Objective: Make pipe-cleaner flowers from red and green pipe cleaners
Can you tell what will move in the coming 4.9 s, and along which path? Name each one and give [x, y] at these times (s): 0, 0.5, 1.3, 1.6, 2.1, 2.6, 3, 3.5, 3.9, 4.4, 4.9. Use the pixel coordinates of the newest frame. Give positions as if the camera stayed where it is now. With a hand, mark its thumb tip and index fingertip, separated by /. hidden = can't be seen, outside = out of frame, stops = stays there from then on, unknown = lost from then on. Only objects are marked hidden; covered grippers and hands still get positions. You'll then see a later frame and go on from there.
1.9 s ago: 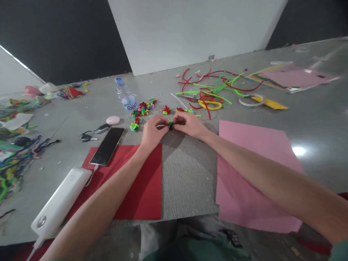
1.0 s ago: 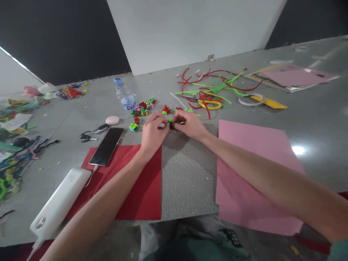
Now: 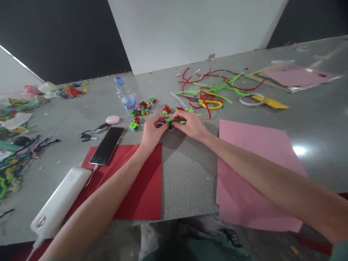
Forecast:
left hand: [169, 125]/[170, 119] [169, 122]/[166, 121] [167, 123]/[167, 120] [168, 123]/[169, 118] [169, 119]/[165, 114] [167, 124]/[163, 118] [167, 120]/[167, 118] [170, 120]/[172, 120] [171, 120]/[171, 121] [172, 121]/[171, 123] [170, 124]/[170, 120]

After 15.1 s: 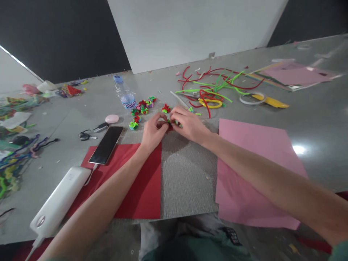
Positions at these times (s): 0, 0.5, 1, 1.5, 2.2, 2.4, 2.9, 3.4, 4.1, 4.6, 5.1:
left hand: [166, 128]/[167, 123] [167, 127]/[167, 123] [169, 124]/[169, 123] [170, 125]/[168, 123] [167, 122]/[165, 118] [167, 122]/[169, 116] [166, 122]/[168, 118] [164, 114]/[165, 117] [167, 123]/[170, 118] [166, 124]/[170, 122] [168, 125]/[170, 118]
right hand: [173, 124]/[172, 126] [174, 123]/[172, 125] [173, 122]/[171, 124] [173, 122]/[172, 124] [171, 121]/[173, 118] [169, 121]/[173, 118] [176, 122]/[170, 118] [172, 120]/[174, 120] [175, 120]/[174, 118] [174, 122]/[175, 122] [174, 120]/[174, 120]

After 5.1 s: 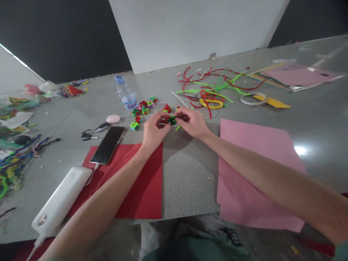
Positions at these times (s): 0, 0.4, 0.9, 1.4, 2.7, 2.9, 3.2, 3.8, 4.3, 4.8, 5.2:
left hand: [169, 125]/[171, 118] [167, 125]/[166, 122] [168, 125]/[168, 124] [167, 125]/[168, 125] [167, 125]/[166, 124] [167, 126]/[166, 124] [167, 125]/[166, 123] [172, 123]/[170, 118] [170, 126]/[174, 117] stops

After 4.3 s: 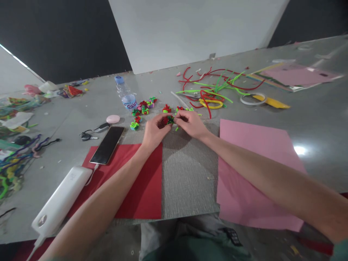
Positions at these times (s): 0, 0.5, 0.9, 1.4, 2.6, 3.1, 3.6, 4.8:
left hand: [170, 126]/[173, 117] [170, 124]/[173, 114] [168, 123]/[173, 115] [170, 118]/[170, 118] [168, 121]/[167, 120] [170, 126]/[170, 121] stops
right hand: [173, 119]/[179, 125] [176, 120]/[179, 124] [176, 119]/[180, 124] [172, 116]/[176, 120] [173, 116]/[171, 119] [171, 121]/[172, 121] [172, 120]/[170, 120] [173, 125]/[174, 123]

